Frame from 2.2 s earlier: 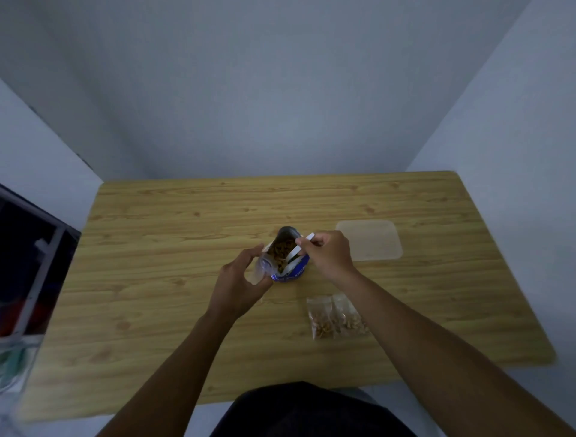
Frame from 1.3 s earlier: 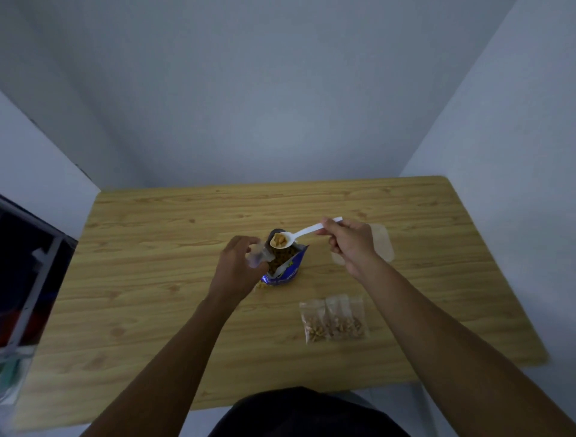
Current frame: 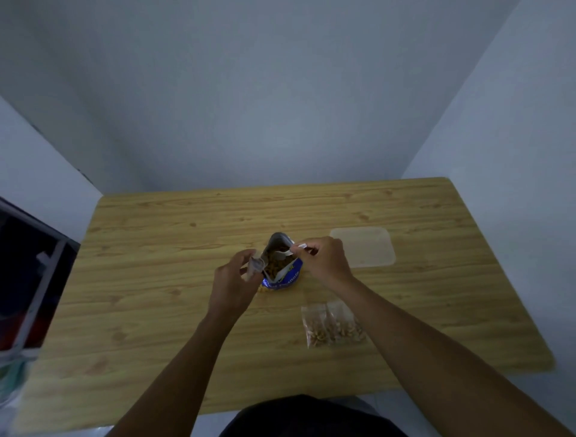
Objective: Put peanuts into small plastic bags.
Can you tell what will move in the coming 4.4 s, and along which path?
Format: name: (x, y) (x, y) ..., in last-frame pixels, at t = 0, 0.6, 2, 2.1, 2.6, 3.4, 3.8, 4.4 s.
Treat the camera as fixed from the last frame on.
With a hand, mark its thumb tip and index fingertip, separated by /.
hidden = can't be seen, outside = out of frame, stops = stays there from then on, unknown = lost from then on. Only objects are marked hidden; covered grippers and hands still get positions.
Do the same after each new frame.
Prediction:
white plastic spoon: (292, 251) (289, 255) (298, 252) (301, 248) (293, 231) (295, 260) (304, 257) (304, 257)
small clear plastic bag: (256, 266) (255, 265) (249, 264) (249, 261) (266, 249) (253, 267) (300, 286) (342, 302)
left hand: (260, 270)/(252, 250) (259, 270)/(253, 250) (255, 267)/(248, 247) (258, 266)/(251, 246) (272, 254)/(272, 237) (266, 261)/(263, 262) (303, 270)/(300, 289) (334, 285)/(332, 293)
right hand: (293, 247)/(294, 248) (290, 247)/(301, 263) (316, 242)/(314, 247) (320, 241)/(319, 246) (301, 216)/(303, 227) (300, 248)/(300, 249) (343, 273)/(334, 262) (344, 306)/(344, 304)

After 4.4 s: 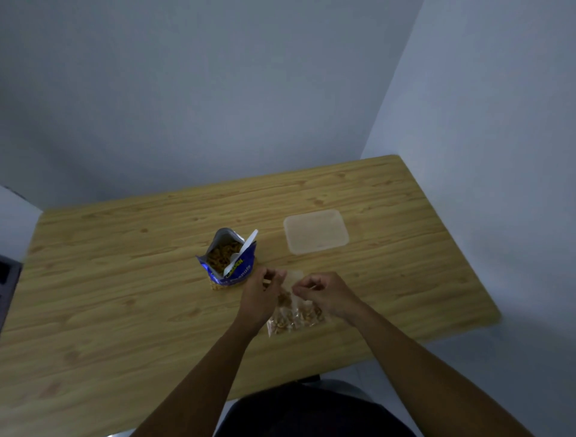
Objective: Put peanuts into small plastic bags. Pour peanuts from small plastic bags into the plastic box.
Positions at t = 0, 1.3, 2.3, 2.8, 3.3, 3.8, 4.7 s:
white plastic spoon: (242, 250) (240, 251) (266, 250) (262, 255) (266, 261) stops
small clear plastic bag: (290, 287) hidden (329, 293) stops
left hand: (282, 271)/(280, 280) (197, 278)/(188, 261) (194, 261)/(202, 254) (197, 263)/(203, 253) (200, 266)/(202, 260) (197, 263)/(196, 266) (198, 265)/(196, 266)
right hand: (294, 290)/(294, 289) (249, 240)/(257, 229) (282, 255)/(284, 256) (281, 260)/(283, 264) (257, 249)/(252, 247) (260, 250)/(258, 251) (250, 257)/(240, 253)

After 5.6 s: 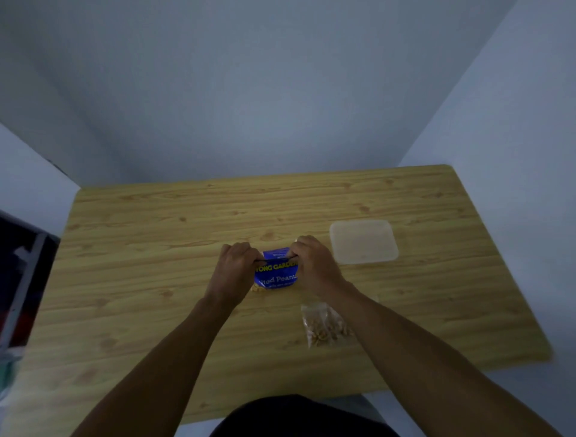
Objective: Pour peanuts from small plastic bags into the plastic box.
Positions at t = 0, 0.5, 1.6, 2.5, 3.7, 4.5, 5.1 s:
small clear plastic bag: (315, 326) (315, 326) (324, 324) (315, 307) (318, 296) (282, 335) (289, 334)
left hand: (258, 263)/(259, 264) (252, 262)/(256, 256) (307, 318)/(310, 316) (304, 299)/(307, 298) (305, 288)/(309, 288) (267, 322)/(272, 324) (286, 325)/(287, 311)
right hand: (303, 268)/(293, 261) (298, 254)/(297, 252) (333, 316)/(331, 302) (312, 299)/(315, 299) (321, 285)/(320, 287) (351, 309)/(350, 298) (344, 316)/(352, 320)

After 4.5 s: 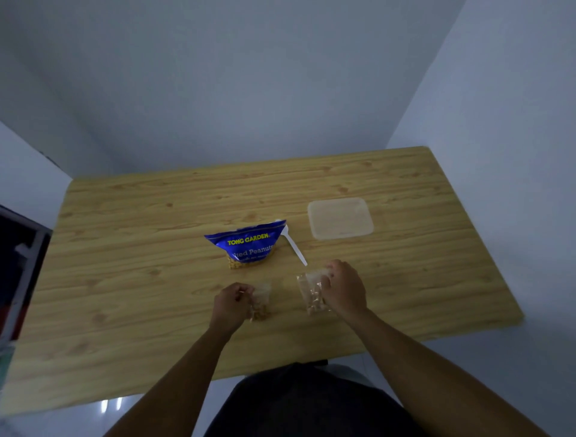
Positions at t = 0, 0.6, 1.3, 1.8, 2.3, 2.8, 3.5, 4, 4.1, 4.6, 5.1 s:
small clear plastic bag: (352, 280) (352, 280) (352, 280) (352, 280) (352, 280) (352, 280) (352, 280) (352, 280) (353, 282) (358, 289) (328, 251)
small clear plastic bag: (312, 293) (316, 291) (310, 269) (296, 267) (295, 265) (291, 267) (278, 291) (281, 301) stops
left hand: (248, 293)/(252, 295) (265, 294)/(266, 282) (295, 260)/(298, 261) (289, 258)/(289, 259) (288, 257)/(290, 258) (282, 261)/(285, 262) (257, 311)/(264, 298) (260, 317)/(263, 304) (267, 309)/(267, 300) (288, 292)/(293, 287) (312, 257)/(312, 248)
right hand: (326, 278)/(326, 269) (320, 286)/(329, 290) (307, 274)/(317, 274) (297, 260)/(298, 259) (301, 258)/(299, 257) (299, 257)/(298, 258) (288, 286)/(288, 282) (313, 285)/(309, 280) (336, 282)/(339, 267) (351, 286)/(356, 295) (326, 259)/(334, 261)

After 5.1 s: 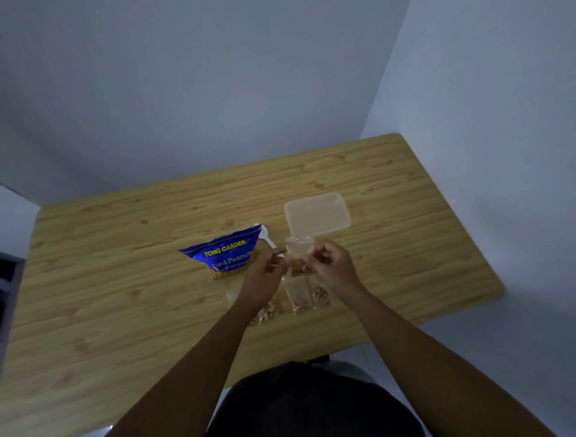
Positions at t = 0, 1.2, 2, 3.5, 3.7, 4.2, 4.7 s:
small clear plastic bag: (299, 253) (266, 259) (258, 285) (268, 308) stops
small clear plastic bag: (319, 291) (319, 291) (319, 291) (292, 262) (283, 263) (277, 265) (269, 278)
left hand: (289, 259)/(288, 250) (260, 252)/(264, 256) (248, 282)/(252, 281) (278, 253)/(278, 254) (275, 253)/(277, 256) (266, 252)/(269, 253) (263, 263)/(270, 264)
right hand: (304, 259)/(312, 260) (280, 252)/(279, 257) (269, 277)/(270, 276) (285, 261)/(299, 244) (283, 254)/(286, 251) (287, 252)/(287, 254) (293, 263)/(302, 262)

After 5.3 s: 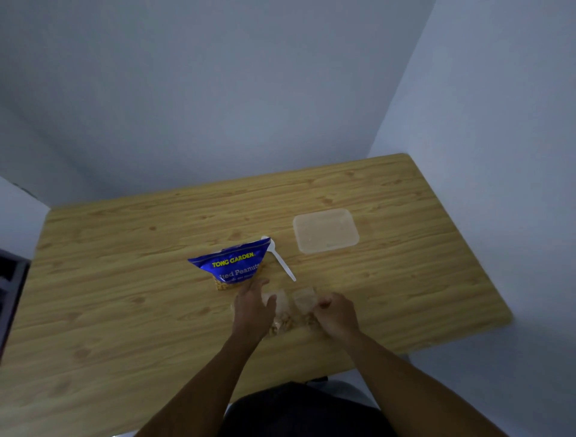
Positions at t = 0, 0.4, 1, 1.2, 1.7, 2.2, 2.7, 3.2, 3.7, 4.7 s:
small clear plastic bag: (307, 306) (316, 312) (292, 280) (286, 279) (287, 275) (284, 292) (302, 311) stops
translucent plastic box lid: (326, 231) (326, 231) (326, 231) (326, 231) (326, 231) (326, 231) (326, 231) (326, 230) (336, 208) (380, 275)
left hand: (274, 298)/(267, 282) (287, 311)/(292, 306) (278, 268)/(282, 271) (279, 269)/(282, 272) (276, 266)/(279, 267) (274, 277)/(278, 284) (287, 265)/(289, 261) (301, 249)/(292, 237) (302, 240)/(294, 239) (273, 291)/(275, 283)
right hand: (311, 305)/(316, 311) (310, 312)/(318, 315) (287, 279)/(296, 278) (286, 270)/(289, 268) (294, 265)/(296, 267) (293, 289)/(290, 288) (322, 270)/(323, 272) (334, 254)/(321, 211) (333, 236)/(347, 195) (322, 295)/(321, 283)

